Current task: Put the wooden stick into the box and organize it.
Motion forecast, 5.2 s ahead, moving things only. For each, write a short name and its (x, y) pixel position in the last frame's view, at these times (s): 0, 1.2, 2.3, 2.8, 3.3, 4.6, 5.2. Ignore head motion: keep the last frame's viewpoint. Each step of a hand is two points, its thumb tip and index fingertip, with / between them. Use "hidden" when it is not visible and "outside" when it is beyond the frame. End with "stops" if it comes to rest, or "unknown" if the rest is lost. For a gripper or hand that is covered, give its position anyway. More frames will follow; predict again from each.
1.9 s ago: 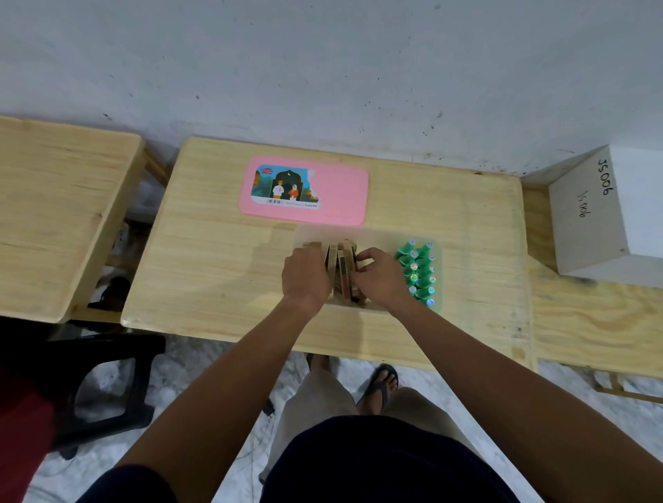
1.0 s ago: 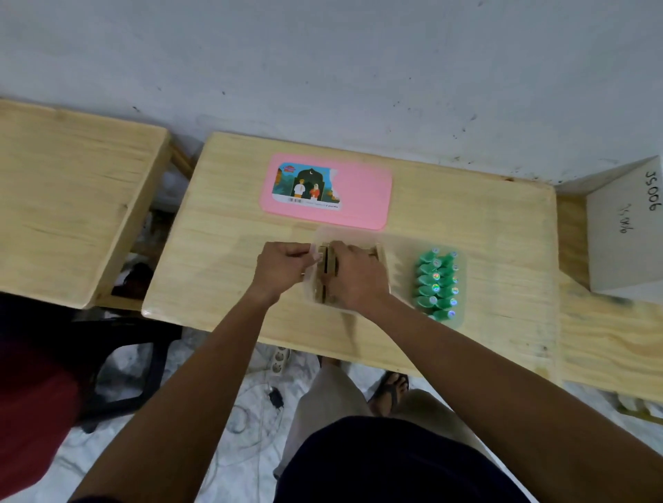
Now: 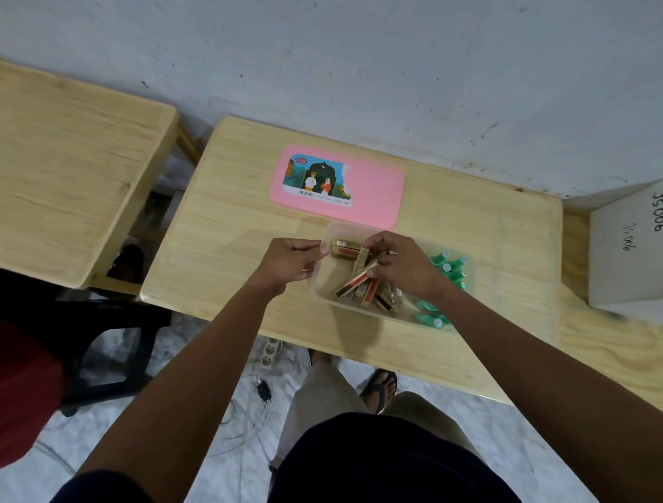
tan stick with red and black stripe: (356, 280) (328, 273) stops
tan stick with red and black stripe: hidden hidden (363, 239) (339, 269) (334, 271) stops
tan stick with red and black stripe: hidden hidden hidden hidden hidden (365, 288) (359, 270)
right hand: (373, 278)/(366, 252) (356, 258)/(352, 248) (358, 232)/(364, 227) (338, 247)/(353, 241) (346, 255)/(345, 248) (371, 287)/(365, 283) (365, 274)/(366, 247)

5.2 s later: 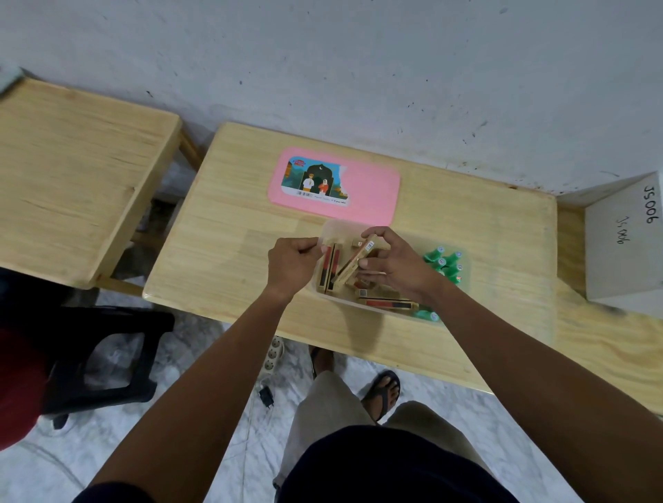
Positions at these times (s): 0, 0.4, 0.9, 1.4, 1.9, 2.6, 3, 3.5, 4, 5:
tan stick with red and black stripe: (354, 263) (348, 261) (347, 266) (339, 265) hidden hidden hidden (356, 274) stops
tan stick with red and black stripe: (392, 304) (392, 304) (392, 304) (392, 304) (392, 304) (378, 293) (375, 279) (353, 253) (350, 244) (346, 257)
left hand: (324, 245)/(320, 238) (324, 244)/(320, 238) (325, 243)/(321, 237) (325, 243)/(320, 237) (349, 256)/(361, 245) (350, 276)/(358, 276) (346, 275)/(360, 263) (329, 246)/(339, 238) (333, 251)/(334, 240) (351, 249)/(342, 240)
right hand: (360, 269)/(361, 243) (359, 258)/(357, 250) (350, 258)/(342, 247) (347, 258)/(342, 246) (390, 284)/(380, 273) (391, 281)/(391, 261) (385, 269)/(395, 252) (381, 274)/(386, 258) (388, 273)/(390, 256) (364, 295)/(363, 280)

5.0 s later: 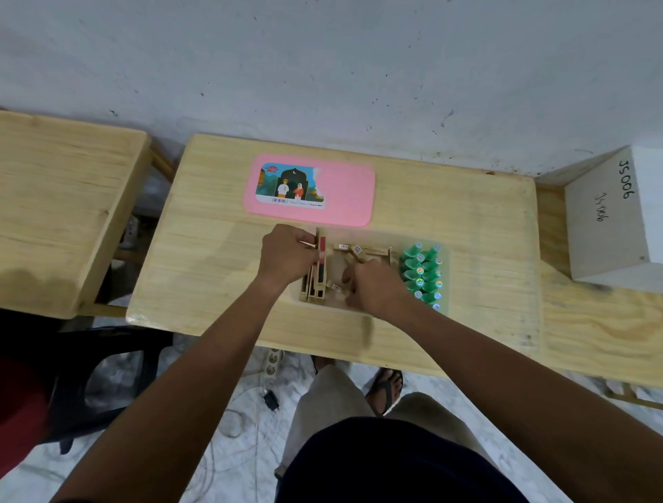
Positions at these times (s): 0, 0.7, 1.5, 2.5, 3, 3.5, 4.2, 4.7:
tan stick with red and black stripe: (321, 263) (331, 275) (337, 283) (338, 285) hidden hidden hidden hidden
tan stick with red and black stripe: hidden hidden hidden (356, 256) (339, 270) (327, 263) (318, 274) (313, 278)
tan stick with red and black stripe: hidden hidden hidden (364, 253) (351, 264) (353, 266) (333, 274) (323, 274)
left hand: (326, 255)/(317, 246) (333, 273)/(327, 266) (321, 261)/(329, 267) (341, 257)/(341, 255) (341, 250)/(341, 249) (331, 243)/(326, 232) (322, 249)/(313, 240) (296, 256)/(296, 258)
right hand: (347, 298)/(345, 282) (354, 276)/(351, 263) (344, 269)/(347, 266) (362, 266)/(371, 248) (341, 260)/(341, 254) (349, 257)/(346, 251) (338, 275)/(336, 251) (327, 263)/(321, 256)

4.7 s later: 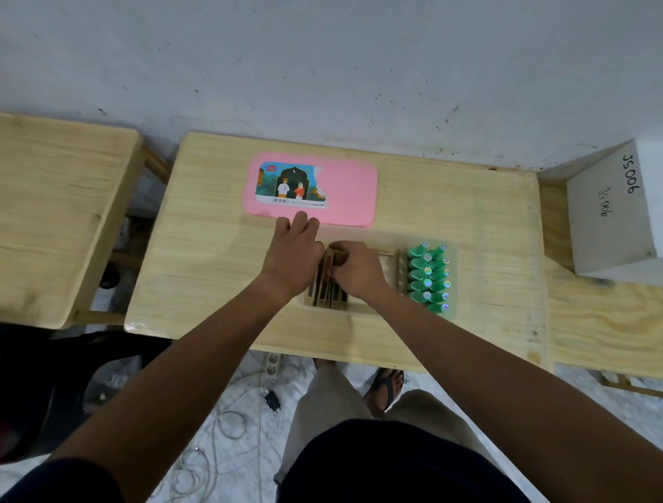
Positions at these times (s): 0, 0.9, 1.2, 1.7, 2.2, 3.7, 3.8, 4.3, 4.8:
tan stick with red and black stripe: (379, 251) (379, 251) (379, 251) (379, 251) (375, 248) (405, 244) (401, 241) (362, 257) (333, 254)
tan stick with red and black stripe: (402, 271) (402, 271) hidden hidden hidden (405, 252) (409, 245) (391, 252) (375, 268)
left hand: (300, 258)/(300, 260) (304, 254)/(307, 251) (322, 251)/(325, 240) (331, 254)/(329, 255) (332, 259)/(334, 263) (376, 245)/(377, 238) (374, 241)/(374, 229) (346, 245)/(355, 229) (327, 244)/(327, 232)
right hand: (332, 264)/(325, 257) (316, 270)/(324, 259) (367, 259)/(359, 244) (383, 263)/(374, 258) (386, 272)/(379, 263) (405, 243)/(401, 232) (411, 235)/(403, 222) (387, 244)/(372, 232) (369, 264)/(365, 255)

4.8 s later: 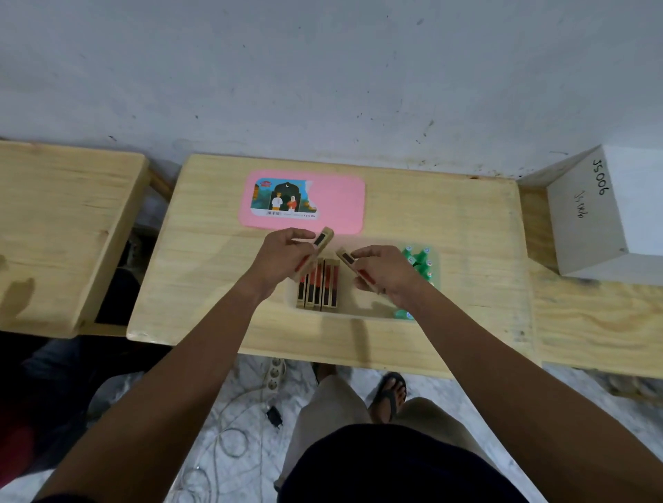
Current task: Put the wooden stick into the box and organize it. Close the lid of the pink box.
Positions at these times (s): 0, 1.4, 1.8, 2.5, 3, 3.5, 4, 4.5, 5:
pink lid with picture sticker: (302, 202) (302, 202) (302, 202) (302, 202) (302, 202) (302, 202) (302, 200) (303, 201) (322, 192)
tan stick with red and black stripe: (313, 253) (321, 256) (319, 278) (315, 288) stops
tan stick with red and black stripe: (359, 271) (348, 279) (346, 278) (333, 284) stops
left hand: (315, 249)/(315, 238) (317, 254)/(309, 235) (325, 257)/(330, 240) (320, 265)/(326, 246) (312, 256)/(330, 244) (306, 252)/(325, 233) (265, 213)/(252, 205) (276, 203)/(246, 194) (266, 187)/(258, 190)
right hand: (356, 267)/(351, 259) (343, 271)/(342, 259) (345, 272)/(350, 258) (333, 273)/(333, 258) (335, 274)/(333, 261) (346, 247)/(344, 240) (355, 214)/(364, 217) (361, 211)/(359, 216) (386, 201)/(386, 201)

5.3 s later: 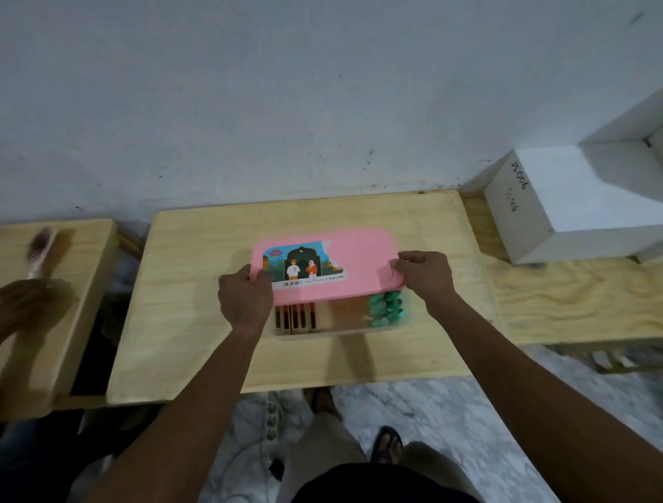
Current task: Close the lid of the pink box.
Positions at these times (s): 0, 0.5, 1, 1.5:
pink lid with picture sticker: (327, 265) (339, 312) (338, 297) (338, 296)
left hand: (261, 272)/(264, 272) (270, 320)/(270, 310) (274, 302)/(268, 295) (274, 304)/(275, 309)
right hand: (393, 262)/(397, 258) (410, 313)/(411, 304) (408, 298)/(408, 292) (404, 300)/(402, 301)

